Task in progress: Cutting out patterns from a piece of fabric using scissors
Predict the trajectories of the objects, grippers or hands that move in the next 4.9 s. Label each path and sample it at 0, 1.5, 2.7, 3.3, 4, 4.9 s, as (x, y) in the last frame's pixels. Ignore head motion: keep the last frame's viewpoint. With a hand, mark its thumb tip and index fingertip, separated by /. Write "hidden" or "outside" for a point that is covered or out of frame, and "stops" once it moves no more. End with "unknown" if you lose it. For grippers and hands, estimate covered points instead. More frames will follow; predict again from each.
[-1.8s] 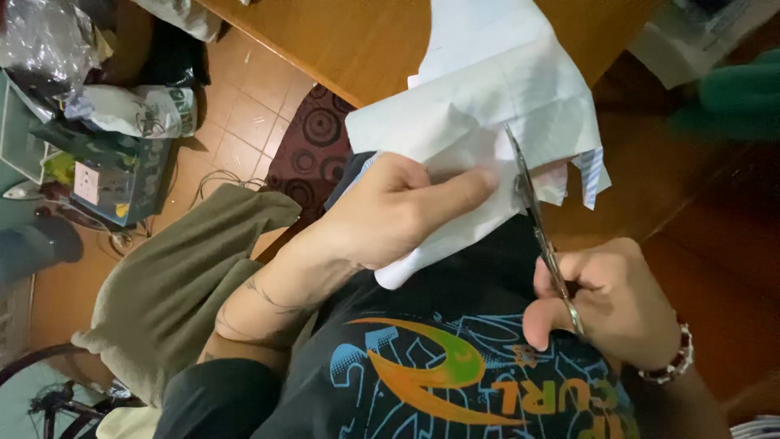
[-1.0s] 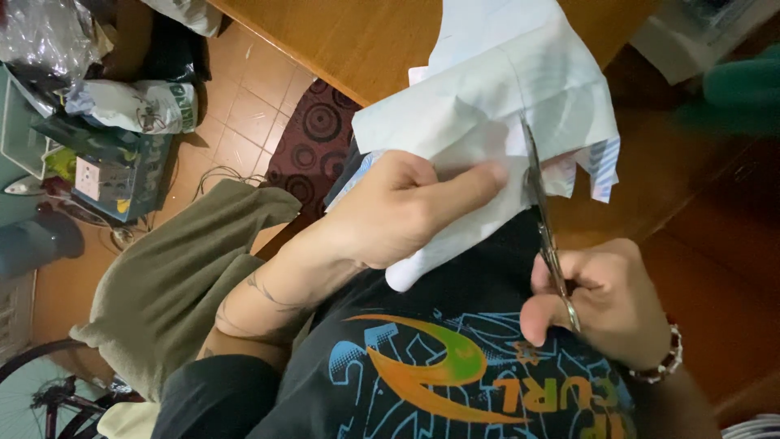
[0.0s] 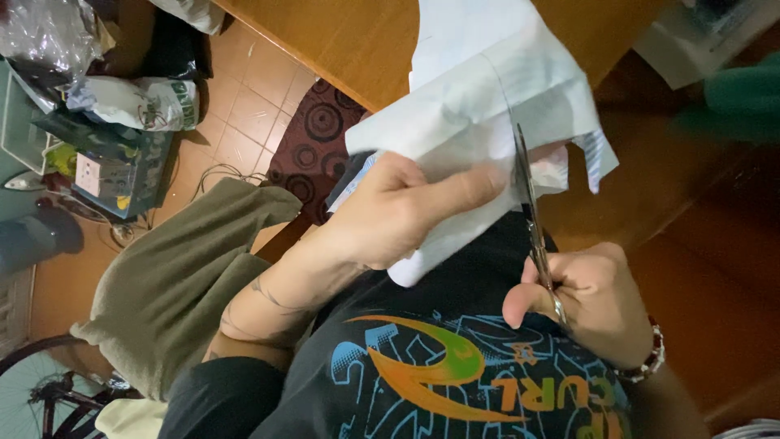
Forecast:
metal scissors: (536, 237) (513, 220) (514, 224) (522, 216) (498, 254) (555, 182)
white fabric with blue leaf print: (481, 122) (412, 119) (418, 112) (435, 120) (413, 125) (462, 6)
left hand: (499, 181)/(443, 223) (456, 179)/(439, 126) (460, 200)/(446, 146) (480, 219)/(470, 159) outside/(434, 50) outside
right hand: (500, 311)/(542, 313) (506, 331)/(539, 296) (506, 338)/(538, 309) (501, 325)/(531, 304) (502, 344)/(580, 290) (506, 270)/(555, 263)

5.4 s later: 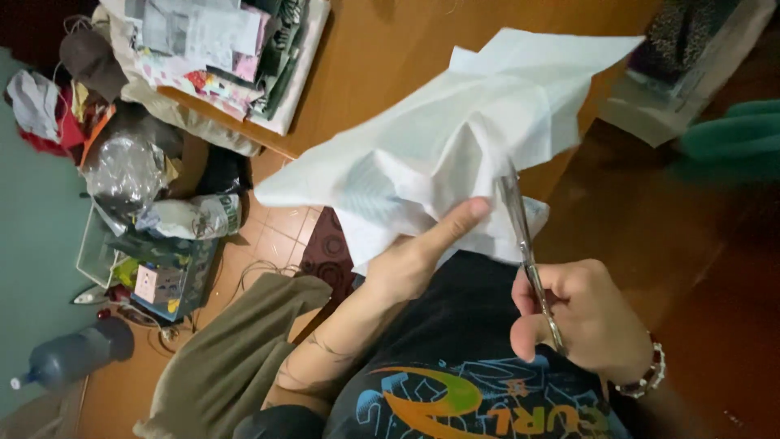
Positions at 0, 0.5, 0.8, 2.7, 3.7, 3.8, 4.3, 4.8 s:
white fabric with blue leaf print: (451, 152) (460, 174) (459, 176) (454, 194) (465, 204) stops
left hand: (472, 199)/(463, 158) (486, 222)/(502, 186) (484, 224)/(492, 192) (478, 268)/(502, 239) (484, 281)/(491, 234) (482, 282)/(486, 230) (480, 283)/(488, 240) (472, 272)/(474, 224)
right hand: (515, 345)/(540, 321) (502, 346)/(530, 324) (499, 341)/(522, 329) (491, 351)/(523, 343) (499, 361)/(534, 349) (497, 360)/(531, 353) (493, 355)/(528, 355) (492, 350)/(525, 358)

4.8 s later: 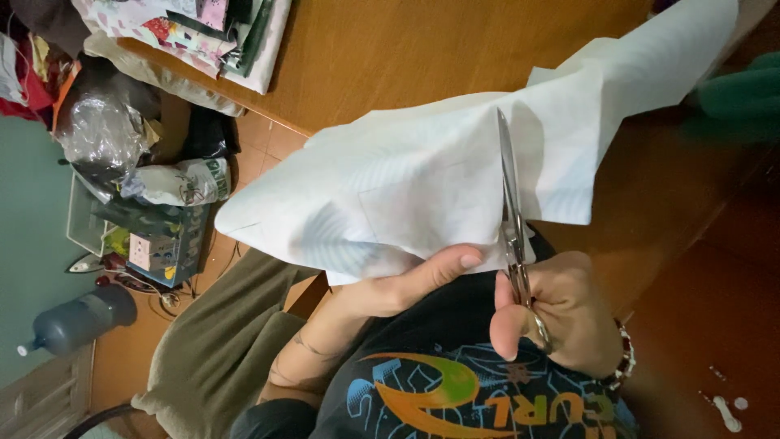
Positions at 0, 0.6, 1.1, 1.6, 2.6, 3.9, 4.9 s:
metal scissors: (514, 239) (582, 288) (576, 284) (576, 284) (530, 274) (529, 303) (512, 279)
white fabric with blue leaf print: (453, 173) (407, 196) (407, 192) (393, 188) (377, 180) (359, 185) (348, 196)
left hand: (464, 251)/(467, 195) (405, 292)/(417, 237) (358, 252)/(400, 266) (395, 283)/(393, 266) (391, 303)/(394, 244) (388, 267)/(411, 242) (383, 280)/(372, 291)
right hand: (483, 339)/(519, 344) (595, 403)/(650, 367) (585, 385)/(650, 345) (587, 390)/(640, 376) (526, 397)/(593, 347) (529, 418)/(550, 353) (489, 409)/(545, 355)

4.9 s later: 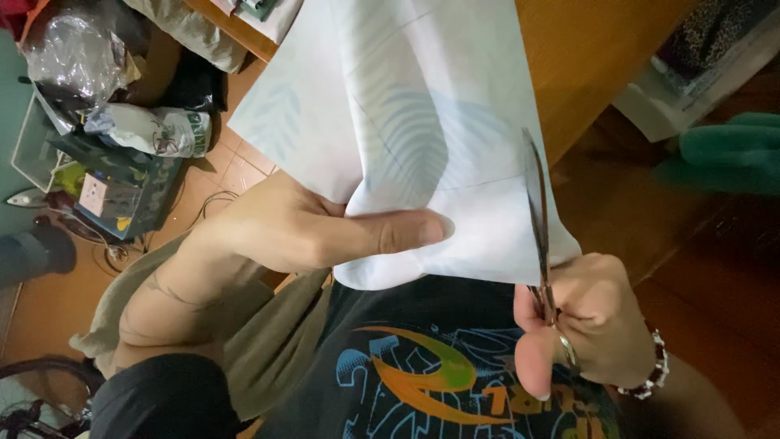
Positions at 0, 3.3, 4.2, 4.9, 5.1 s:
metal scissors: (545, 262) (640, 287) (611, 278) (606, 274) (601, 273)
white fabric with blue leaf print: (420, 140) (464, 149) (495, 155) (498, 151) (492, 161)
left hand: (445, 230)/(418, 246) (407, 223)/(464, 206) (431, 245)/(507, 225) (436, 230)/(478, 208) (429, 244)/(506, 223)
right hand: (512, 382)/(561, 342) (665, 395)/(742, 345) (635, 406)/(716, 324) (632, 396)/(708, 345) (634, 407)/(708, 333)

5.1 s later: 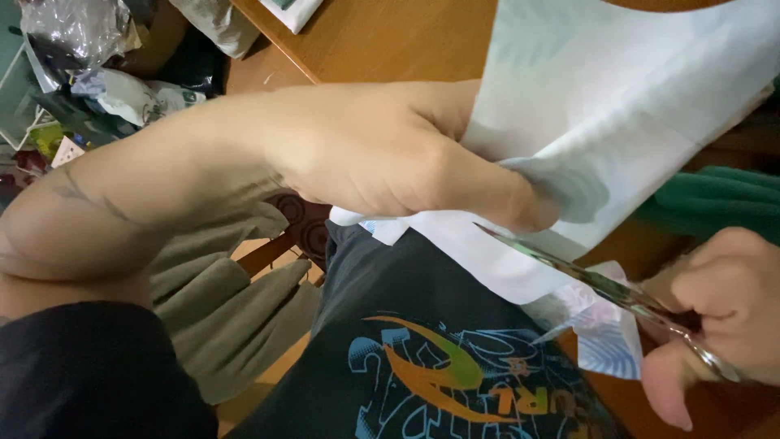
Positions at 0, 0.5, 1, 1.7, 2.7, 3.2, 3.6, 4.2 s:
metal scissors: (607, 289) (603, 289) (603, 286) (630, 306) (556, 264) (552, 265) (559, 259) (554, 250)
white fabric with blue leaf print: (597, 152) (589, 154) (580, 150) (551, 157) (499, 112) (505, 114) (523, 133) (517, 135)
left hand: (542, 219)/(583, 216) (551, 218)/(570, 230) (548, 219)/(572, 225) (559, 154)/(585, 166) (515, 125)/(525, 91) (521, 148)/(531, 127) (536, 203)/(537, 194) (532, 204)/(548, 167)
right hand: (630, 416)/(703, 351) (625, 411)/(674, 353) (625, 407)/(678, 365) (598, 370)/(625, 381) (524, 341)/(567, 346) (513, 339)/(550, 347) (534, 360)/(556, 335) (513, 343)/(546, 338)

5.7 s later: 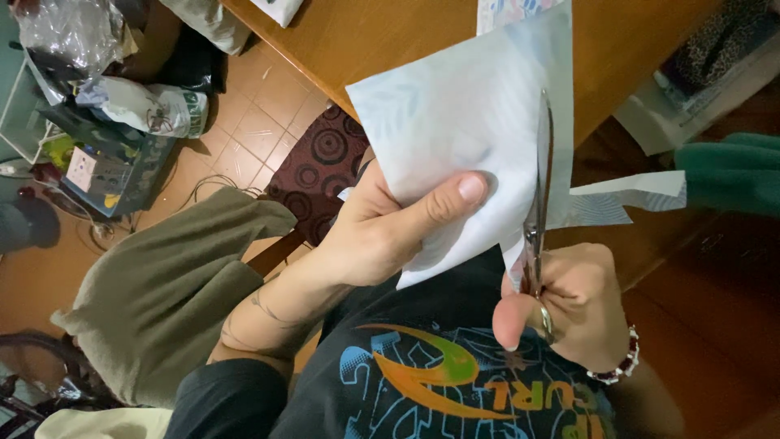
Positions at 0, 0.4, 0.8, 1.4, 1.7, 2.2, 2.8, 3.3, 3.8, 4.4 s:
metal scissors: (536, 229) (508, 249) (503, 272) (500, 275) (500, 264) (519, 249) (525, 236) (526, 235) (521, 236) (513, 235)
white fabric with blue leaf print: (481, 140) (450, 164) (453, 189) (467, 206) (476, 202) (532, 159) (520, 127) (511, 115) (505, 110) (490, 123)
left hand: (472, 188)/(482, 160) (266, 236)/outside (410, 232)/(511, 179) (420, 265)/(527, 202) (433, 264)/(538, 189) (493, 242)/(550, 94) (494, 183)/(497, 85) (498, 192)/(494, 68) (487, 188)/(478, 57) (489, 198)/(483, 67)
right hand: (491, 331)/(528, 321) (495, 350)/(540, 334) (499, 368)/(556, 325) (511, 387)/(546, 325) (512, 377)/(538, 330) (494, 359)/(537, 329) (493, 332)/(522, 321) (483, 325)/(527, 321) (483, 320)/(527, 326) (483, 333)/(516, 307)

